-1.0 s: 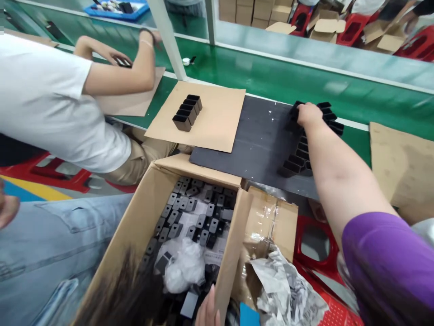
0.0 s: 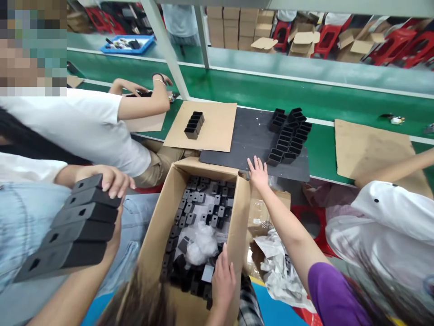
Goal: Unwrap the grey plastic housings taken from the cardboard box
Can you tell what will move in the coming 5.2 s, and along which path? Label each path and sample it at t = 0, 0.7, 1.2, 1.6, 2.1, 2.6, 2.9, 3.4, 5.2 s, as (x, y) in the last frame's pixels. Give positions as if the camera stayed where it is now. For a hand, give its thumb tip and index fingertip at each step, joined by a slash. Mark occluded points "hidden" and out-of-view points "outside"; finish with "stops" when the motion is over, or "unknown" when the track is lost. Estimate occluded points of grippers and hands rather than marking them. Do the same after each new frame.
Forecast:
bunch of four grey plastic housings: hidden hidden hidden hidden hidden (209, 211) (198, 252) outside hidden
left hand: (226, 261)/(224, 246) (234, 267)/(231, 249) (231, 217)/(221, 209) (231, 212)/(218, 203) (229, 212)/(219, 201) (213, 211)/(201, 200) (164, 277)/(192, 241) outside outside
right hand: (250, 171)/(248, 159) (242, 190)/(244, 175) (236, 208)/(239, 191) (236, 208)/(238, 191) (236, 208)/(238, 191) (235, 207)/(237, 193) (227, 261)/(224, 230) outside unknown

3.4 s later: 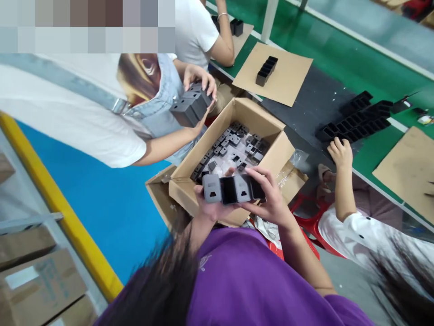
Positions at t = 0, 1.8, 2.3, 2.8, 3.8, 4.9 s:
bunch of four grey plastic housings: (233, 188) (254, 225) (239, 230) (247, 217) (238, 217) (230, 209)
left hand: (200, 183)/(231, 170) (219, 207)/(239, 209) unknown
right hand: (239, 202)/(245, 170) (297, 255)/(307, 190) (237, 238)/(239, 213) (247, 224)/(261, 203) (260, 249)/(267, 206) (231, 229)/(245, 200)

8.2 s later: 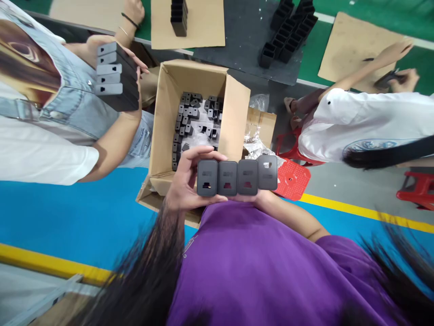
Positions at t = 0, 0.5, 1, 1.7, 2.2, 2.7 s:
left hand: (227, 207)/(214, 150) (221, 205)/(205, 151) (223, 203)/(207, 151) (222, 202)/(208, 152) (236, 195)/(226, 176) (231, 198)/(224, 184)
right hand: (225, 166)/(215, 168) (222, 167)/(211, 167) (222, 169)/(212, 168) (224, 167)/(218, 167) (238, 165)/(222, 166) unknown

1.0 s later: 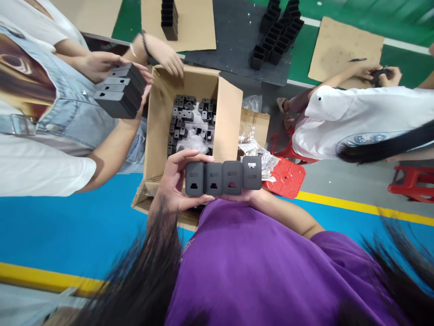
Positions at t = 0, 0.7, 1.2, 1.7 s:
left hand: (216, 203)/(199, 154) (216, 202)/(199, 154) (229, 195)/(218, 177) (224, 198)/(216, 185)
right hand: (216, 170)/(206, 170) (218, 168)/(212, 168) (229, 166)/(215, 168) unknown

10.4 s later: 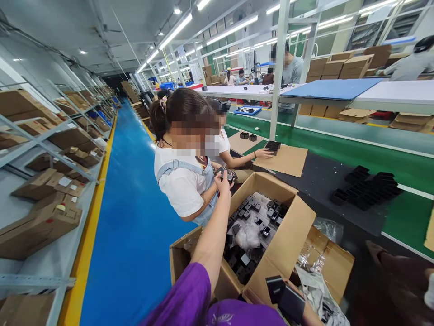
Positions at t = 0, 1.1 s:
left hand: (225, 171)/(223, 172) (221, 161)/(221, 162)

